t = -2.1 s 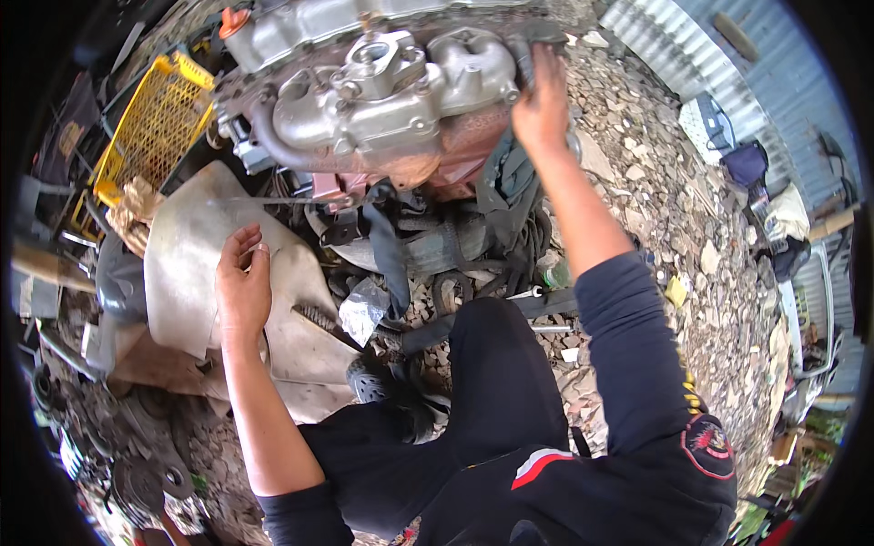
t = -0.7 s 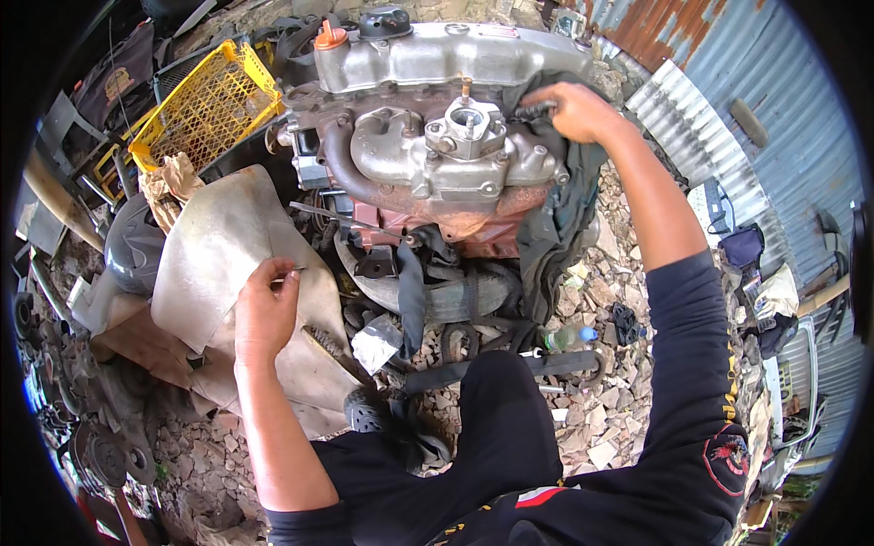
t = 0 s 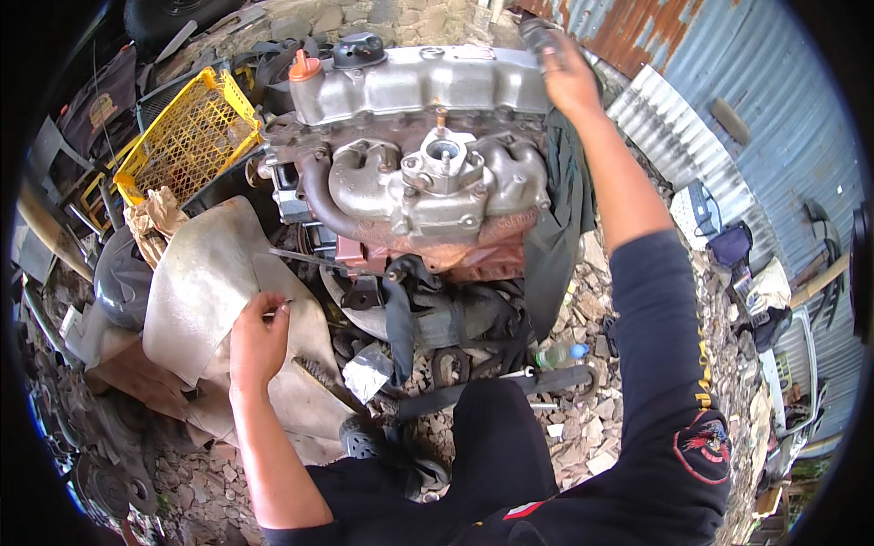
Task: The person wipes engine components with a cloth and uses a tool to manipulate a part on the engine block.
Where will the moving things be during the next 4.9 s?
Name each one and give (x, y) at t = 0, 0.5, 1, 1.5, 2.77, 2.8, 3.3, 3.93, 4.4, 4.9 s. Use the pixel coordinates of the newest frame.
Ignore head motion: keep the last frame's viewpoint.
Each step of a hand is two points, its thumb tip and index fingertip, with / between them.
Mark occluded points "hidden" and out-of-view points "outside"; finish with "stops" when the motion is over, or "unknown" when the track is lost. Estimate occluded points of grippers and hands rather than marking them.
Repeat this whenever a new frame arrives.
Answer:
dark grey-green cloth with printed patch: (560, 191) (548, 236) (551, 232) (571, 256) (491, 280) (486, 279) (467, 285) (449, 270) (373, 273) (383, 251)
left hand: (281, 310)/(278, 301) (279, 317)/(275, 309) (268, 319)/(264, 309) (283, 312)/(280, 304) (289, 310)/(283, 299) (291, 308)/(286, 298) (291, 311)/(284, 300) (335, 271)/(337, 259) (329, 242)/(340, 244) (330, 229)/(340, 226)
right hand: (546, 50)/(552, 33) (509, 52)/(515, 46) (564, 126)/(559, 108) (638, 203)/(634, 197) (543, 218)/(530, 204) (541, 209)/(520, 196) (511, 234)/(488, 222) (452, 271)/(443, 249) (351, 261)/(342, 248) (381, 230)/(365, 224)

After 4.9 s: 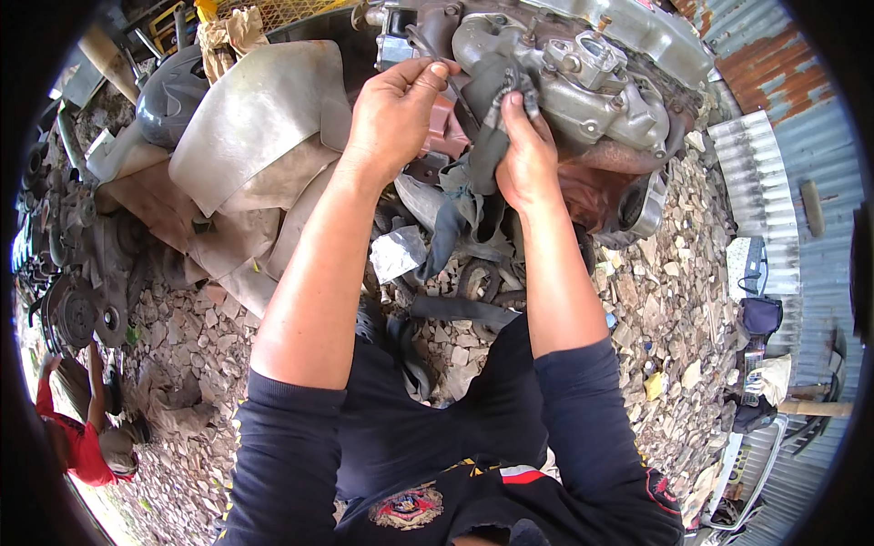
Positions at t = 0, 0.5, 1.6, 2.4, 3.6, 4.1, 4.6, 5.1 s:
dark grey-green cloth with printed patch: (489, 116) (510, 159) (476, 200) (497, 205) (495, 192) (485, 203) (479, 199) (497, 200)
left hand: (446, 68)/(453, 73) (450, 73)/(451, 74) (362, 119)/(359, 111) (381, 108)/(378, 100) (355, 121)/(356, 113) (355, 126)/(352, 116) (348, 128)/(344, 120) (351, 132)/(347, 122)
right hand: (498, 94)/(480, 83) (536, 159)/(530, 150) (493, 178)/(499, 156) (537, 237)/(524, 196) (466, 183)/(475, 169) (467, 183)/(477, 161) (450, 206)/(467, 184) (494, 163)/(478, 162)

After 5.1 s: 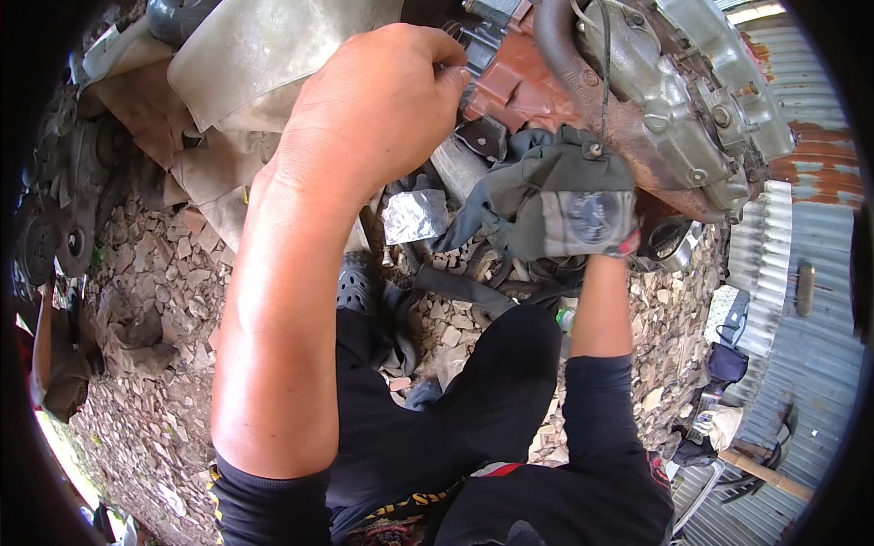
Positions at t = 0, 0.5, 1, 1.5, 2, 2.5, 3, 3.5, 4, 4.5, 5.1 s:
dark grey-green cloth with printed patch: (560, 198) (567, 197) (566, 204) (573, 202) (571, 205) (499, 216) (476, 191) (482, 187) (450, 195) (351, 141) (312, 145)
left hand: (453, 71)/(443, 56) (469, 65)/(457, 49) (458, 60)/(451, 46) (467, 70)/(458, 54) (477, 76)/(467, 60) (485, 63)/(474, 48) (443, 58)/(435, 42) (456, 138)/(422, 113) (392, 109)/(379, 97) (251, 19)/(243, 21) (205, 30)/(205, 32)
right hand: (569, 158)/(550, 150) (580, 145)/(551, 140) (581, 146)/(559, 142) (591, 140)/(557, 144) (589, 153)/(545, 147) (473, 194)/(501, 158) (451, 205)/(459, 176) (425, 157)/(421, 138) (557, 300)/(551, 289) (486, 376)/(482, 368) (512, 358)/(519, 346)

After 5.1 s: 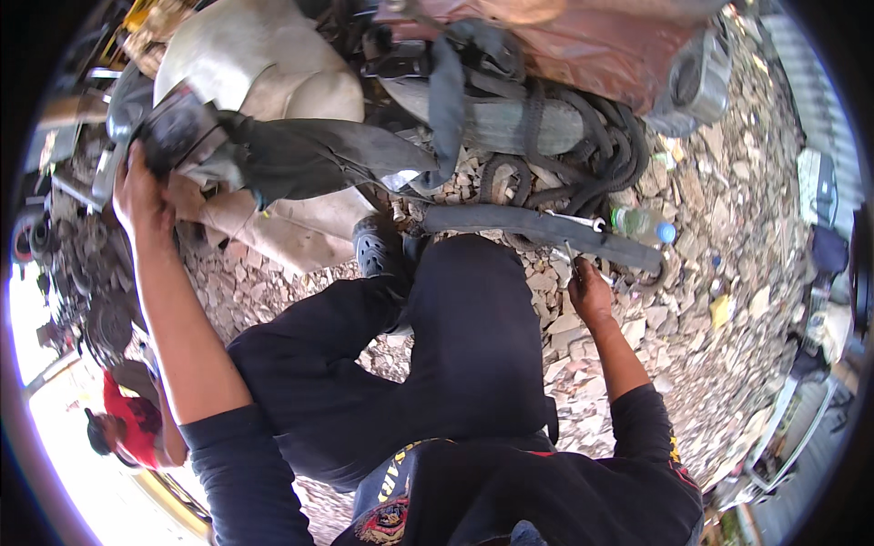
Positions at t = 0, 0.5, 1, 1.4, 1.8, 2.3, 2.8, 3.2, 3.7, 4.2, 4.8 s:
dark grey-green cloth with printed patch: (266, 153) (306, 174) (310, 177) (319, 172) (313, 170) stops
slim metal scraper tool: (575, 268) (486, 140) (449, 26) (450, 27) (444, 22) (429, 16) (439, 17) (435, 22) (424, 5) (419, 14) (431, 16)
left hand: (135, 142)/(140, 138) (291, 158)/(283, 147) (358, 164)/(373, 156) (376, 147)/(393, 139) (346, 139)/(359, 133) (347, 140)/(359, 133) (352, 141)/(364, 135) (345, 146)/(357, 140) (349, 142)/(356, 133) (356, 139)/(365, 132) (360, 141)/(367, 129)
right hand: (572, 281)/(576, 264) (461, 128)/(459, 120) (426, 27)/(439, 25) (429, 33)/(443, 33) (421, 28)/(439, 20) (404, 24)/(426, 23) (413, 28)/(436, 26) (416, 28)/(431, 30) (401, 16)/(421, 19) (393, 22)/(418, 30) (412, 26)/(437, 23)

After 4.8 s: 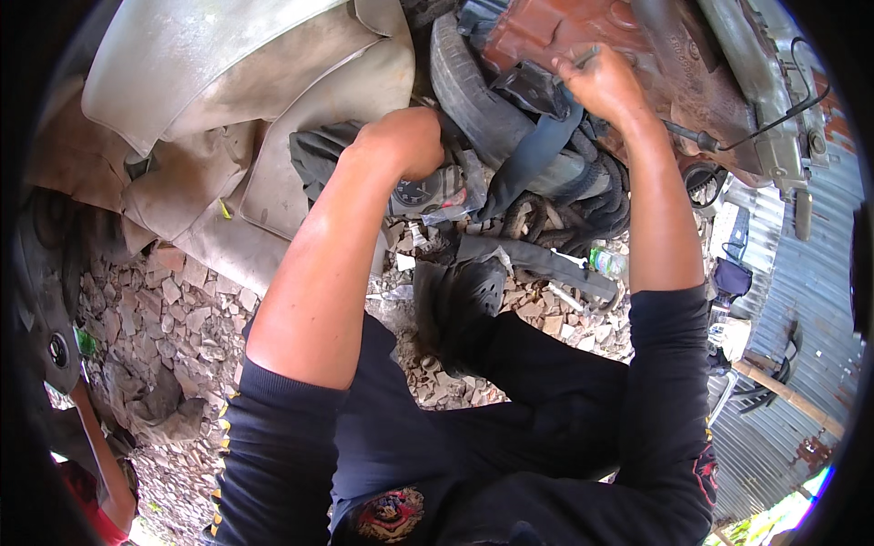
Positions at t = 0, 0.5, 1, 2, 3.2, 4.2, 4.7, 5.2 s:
dark grey-green cloth with printed patch: (339, 161) (336, 162) (337, 159) (342, 161) (334, 159) (345, 160) (397, 189) (396, 188)
slim metal scraper tool: (576, 60) (568, 49) (579, 46) (583, 60) (578, 43) (564, 51) (551, 59) (562, 71)
right hand: (556, 58)/(570, 65) (548, 54)/(555, 51) (557, 47)/(563, 53) (561, 58)/(572, 64) (555, 43)/(569, 54) (549, 44)/(550, 56) (538, 47)/(538, 61) (548, 56)/(543, 67)

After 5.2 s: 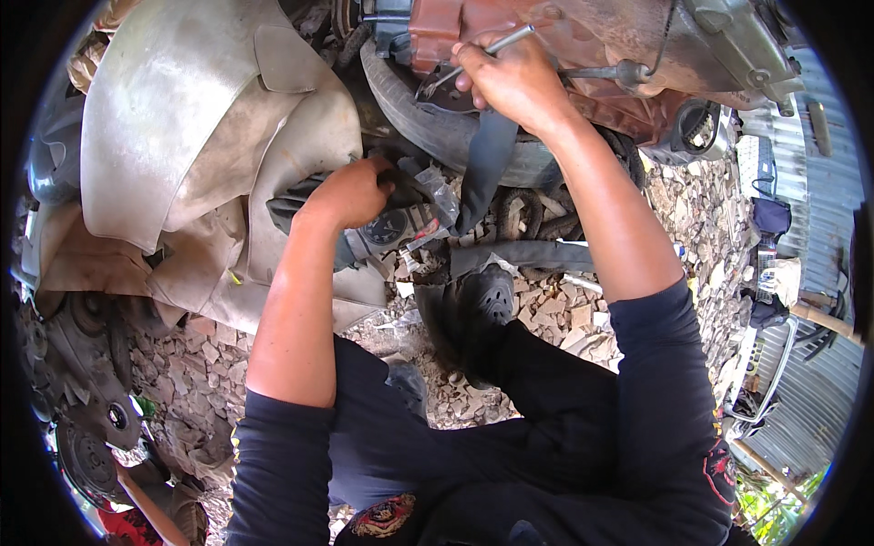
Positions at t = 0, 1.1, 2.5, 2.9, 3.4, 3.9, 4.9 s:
dark grey-green cloth with printed patch: (366, 225) (363, 221) (359, 221) (360, 225) (363, 205) (373, 126) (415, 150)
slim metal scraper tool: (478, 57) (493, 78) (506, 89) (507, 72) (536, 100) (614, 209) (606, 208)
left hand: (389, 186)/(388, 169) (399, 185)/(396, 168) (399, 185)/(396, 168) (402, 186)/(395, 171) (382, 141)/(384, 139) (461, 61)/(445, 55) (473, 104)/(448, 110)
right hand: (454, 50)/(460, 61) (476, 74)/(479, 70) (479, 88)/(484, 87) (481, 79)/(481, 79) (514, 108)/(514, 106) (608, 200)/(602, 198) (605, 196)/(597, 195)

